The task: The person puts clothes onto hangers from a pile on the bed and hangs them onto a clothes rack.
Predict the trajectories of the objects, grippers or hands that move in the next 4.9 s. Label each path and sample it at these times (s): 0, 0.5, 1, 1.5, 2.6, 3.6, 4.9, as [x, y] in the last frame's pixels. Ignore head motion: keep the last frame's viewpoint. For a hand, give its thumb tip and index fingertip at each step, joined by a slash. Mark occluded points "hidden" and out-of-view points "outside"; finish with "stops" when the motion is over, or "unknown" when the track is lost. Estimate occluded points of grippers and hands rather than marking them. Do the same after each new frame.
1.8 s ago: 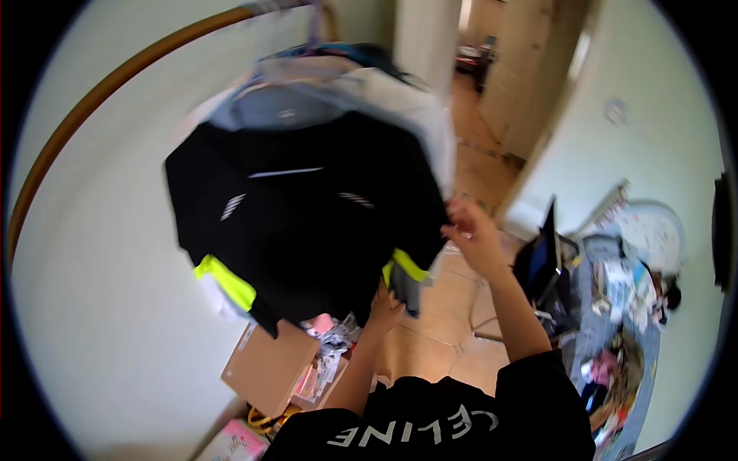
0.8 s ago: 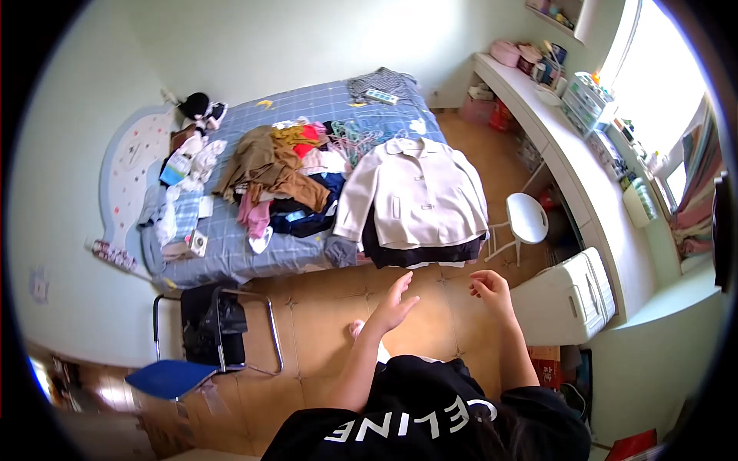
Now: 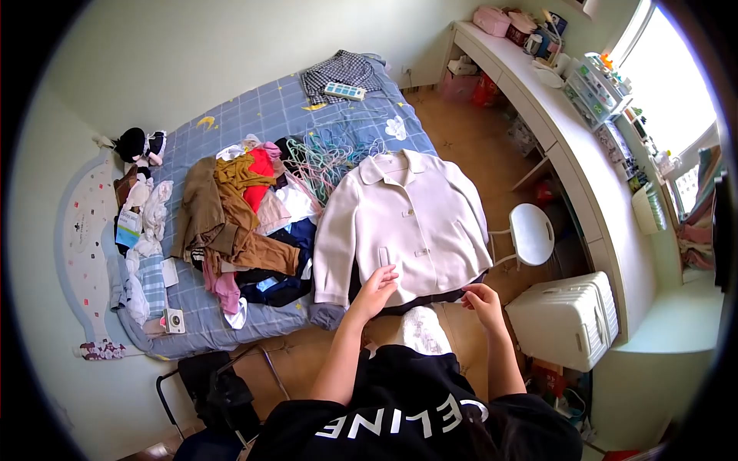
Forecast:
cream buttoned jacket on white hanger: [404, 228] [404, 228] [402, 227] [397, 230] [383, 253] [377, 278] outside
black and grey jacket on white hanger: [421, 300] [408, 266] [396, 235] [386, 209] [396, 224] [373, 247] outside
black PARIS top on purple hanger: hidden hidden hidden hidden [390, 193] [396, 231] outside
left hand: [396, 283]/[394, 267] [413, 204]/[411, 201] [406, 172]/[400, 171] [410, 165]/[408, 164] [397, 174]/[397, 173] [419, 225]/[422, 233] outside
right hand: [468, 293]/[463, 290] [436, 173]/[437, 171] [401, 147]/[401, 143] [408, 153]/[406, 152] [400, 164]/[401, 161] [465, 227]/[455, 218] outside

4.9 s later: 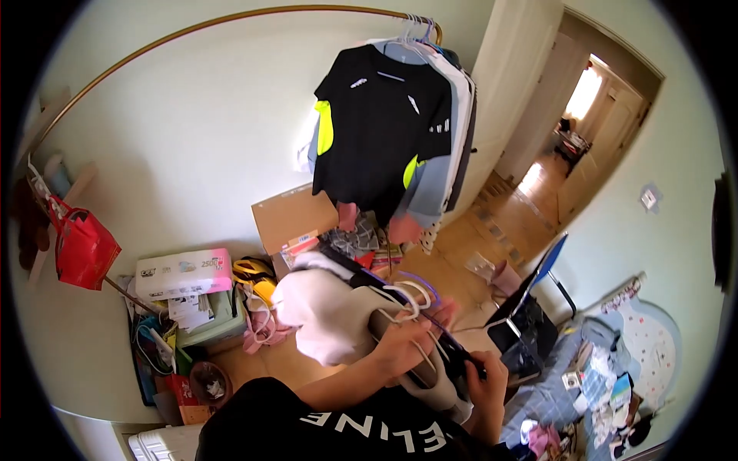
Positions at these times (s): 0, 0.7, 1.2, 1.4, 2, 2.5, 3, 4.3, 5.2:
cream buttoned jacket on white hanger: [334, 317] [294, 281] [285, 229] [285, 227] [294, 225] [298, 227] [295, 229] [379, 152] [396, 159]
black and grey jacket on white hanger: [352, 274] [383, 176] [359, 131] [360, 124] [366, 109] [365, 80] [371, 77] [371, 77] hidden
black PARIS top on purple hanger: [386, 282] [383, 130] [375, 95] [375, 76] [375, 76] [375, 76] [375, 76] hidden hidden
left hand: [425, 324]/[432, 296] [348, 159]/[339, 139] [330, 114]/[331, 103] [333, 107]/[334, 97] [340, 94]/[339, 85] [339, 98]/[340, 88] [336, 100]/[336, 90] [337, 105]/[349, 101] [556, 338]/[564, 341]
right hand: [467, 363]/[471, 358] [448, 116]/[448, 110] [430, 64]/[432, 59] [411, 74]/[413, 64] [388, 118]/[387, 111] [429, 53]/[432, 50] [381, 135]/[375, 117] [425, 64]/[424, 52] [538, 450]/[546, 449]

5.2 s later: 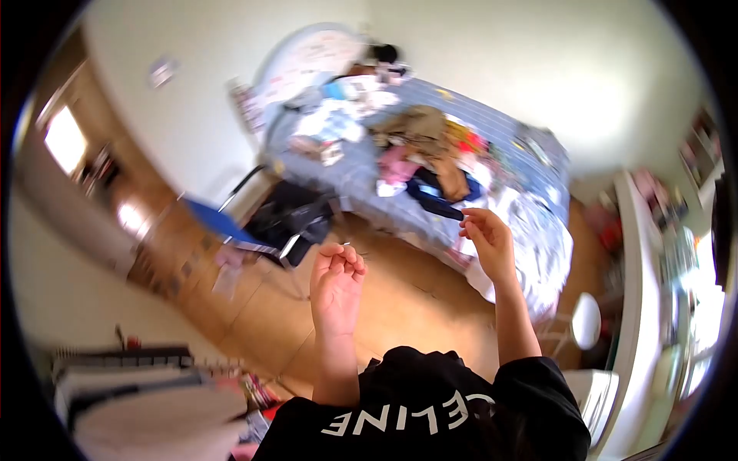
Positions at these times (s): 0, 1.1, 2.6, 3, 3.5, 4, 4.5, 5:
grey drawstring shorts on blue hanger: [533, 236] [533, 236] [535, 231] [531, 233] [525, 233] [517, 239] [526, 233] [470, 363]
white cardigan with black trim on purple hanger: hidden [540, 154] [546, 192] [547, 187] [543, 183] [534, 183] [542, 208] [456, 344]
pink striped hooded shirt on white hanger: hidden hidden [540, 194] [540, 194] [544, 195] [544, 194] [547, 193] [500, 346]
left hand: [338, 269]/[338, 250] [530, 156]/[531, 158] [550, 202]/[545, 203] [552, 208]/[552, 209] [550, 209]/[549, 211] [546, 215]/[547, 219] [547, 210]/[544, 206] [533, 342]/[506, 326]
right hand: [468, 225]/[464, 212] [576, 226]/[574, 224] [552, 204]/[551, 203] [556, 205]/[555, 206] [551, 205]/[553, 206] [564, 212]/[563, 208] [570, 222]/[566, 221] [543, 312]/[537, 311]

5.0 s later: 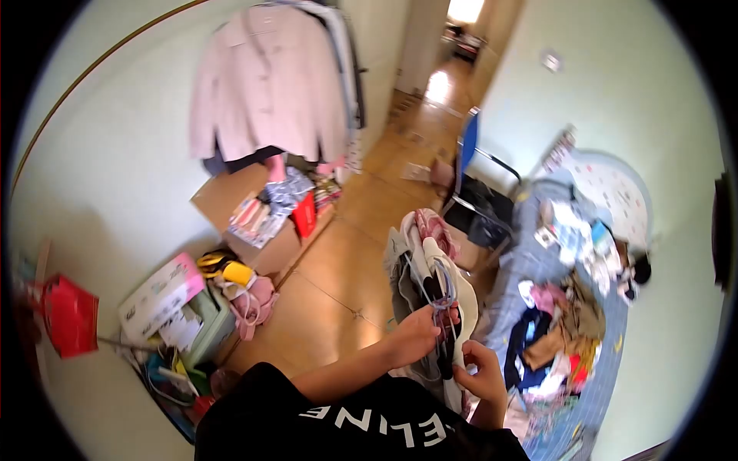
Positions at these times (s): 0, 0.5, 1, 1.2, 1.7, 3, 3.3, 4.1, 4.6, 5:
grey drawstring shorts on blue hanger: [406, 294] [280, 172] [295, 101] [281, 92] [236, 67] [223, 64] [219, 66] [219, 35] [232, 35] [271, 37]
white cardigan with black trim on purple hanger: [424, 282] [285, 164] [263, 92] [273, 72] [227, 62] [236, 47] [235, 51] [239, 18] stops
pink striped hooded shirt on white hanger: [447, 265] [303, 145] [272, 102] [257, 77] [241, 60] hidden [206, 21] stops
left hand: [438, 326]/[453, 303] [356, 190]/[351, 154] [281, 104]/[264, 96] [261, 96]/[242, 91] [231, 74]/[225, 66] [217, 65]/[220, 58] [215, 66]/[217, 60] [217, 63]/[217, 57] [225, 78]/[229, 75] [331, 74]/[349, 71]
right hand: [454, 370]/[458, 359] [405, 207]/[404, 193] [331, 89]/[330, 86] [315, 52]/[315, 47] [284, 7]/[288, 4] [274, 7]/[277, 5] [280, 12]/[281, 5] [279, 19]/[274, 13] [282, 27]/[282, 15] [410, 111]/[410, 106]

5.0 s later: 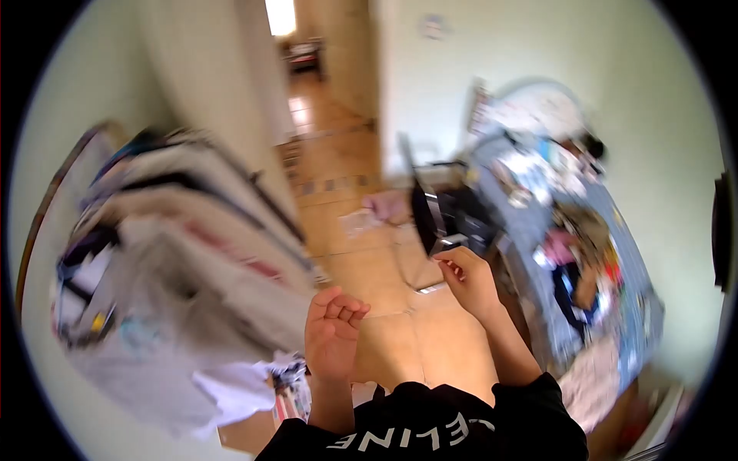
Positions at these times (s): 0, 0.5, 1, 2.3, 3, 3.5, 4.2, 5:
beige short-sleeved shirt on blue hanger: [590, 386] [590, 386] [590, 386] [590, 381] [591, 381] [593, 375] [592, 361] [584, 369]
white and blue polo with navy collar on hanger: hidden hidden hidden hidden [613, 366] [624, 366] [623, 354] [611, 364]
blue short-sleeved shirt on pale green hanger: hidden hidden hidden hidden hidden [618, 371] [629, 367] [620, 346]
left hand: [327, 328]/[333, 286] [611, 334]/[614, 327] [648, 305]/[651, 298] [628, 369]/[625, 369] [622, 367]/[621, 367] [624, 369]/[622, 367] [625, 369]/[622, 369] [611, 371]/[614, 367]
right hand: [444, 265]/[440, 257] [622, 403]/[622, 400] [637, 385]/[638, 382] [622, 369]/[622, 369] [618, 373]/[618, 372] [621, 375]/[621, 374] [629, 376]/[630, 375] [616, 398]/[617, 394]

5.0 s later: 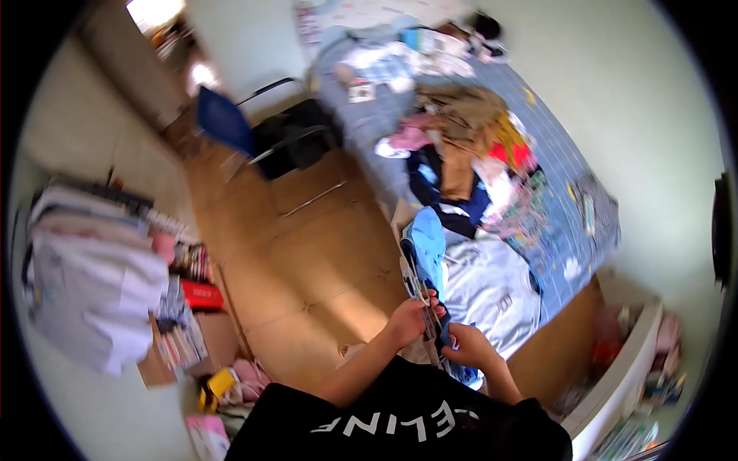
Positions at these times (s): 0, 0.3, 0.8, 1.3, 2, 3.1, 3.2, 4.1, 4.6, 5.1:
beige short-sleeved shirt on blue hanger: [412, 288] [282, 332] [122, 340] [79, 340] [66, 368] [65, 363] [64, 364] [63, 359] [64, 350] [58, 321]
white and blue polo with navy collar on hanger: [421, 288] [243, 325] [100, 333] [88, 315] [70, 349] [56, 346] [53, 341] [45, 331] [45, 331] hidden
blue short-sleeved shirt on pale green hanger: [430, 259] [256, 309] [111, 318] [59, 322] [45, 323] hidden hidden hidden hidden hidden
left hand: [422, 301]/[432, 295] [275, 324]/[278, 309] [123, 325]/[118, 304] [78, 362]/[75, 347] [67, 382]/[62, 366] [56, 363]/[51, 344] [57, 366]/[53, 347] [57, 365]/[53, 347] [56, 364]/[51, 345] [69, 372]/[62, 352]
right hand: [445, 349]/[452, 341] [327, 352]/[329, 341] [173, 280]/[169, 276] [71, 275]/[68, 277] [28, 264]/[25, 262] [60, 312]/[60, 310] [52, 302]/[53, 300] [45, 297]/[37, 291] [54, 309]/[47, 317] unknown

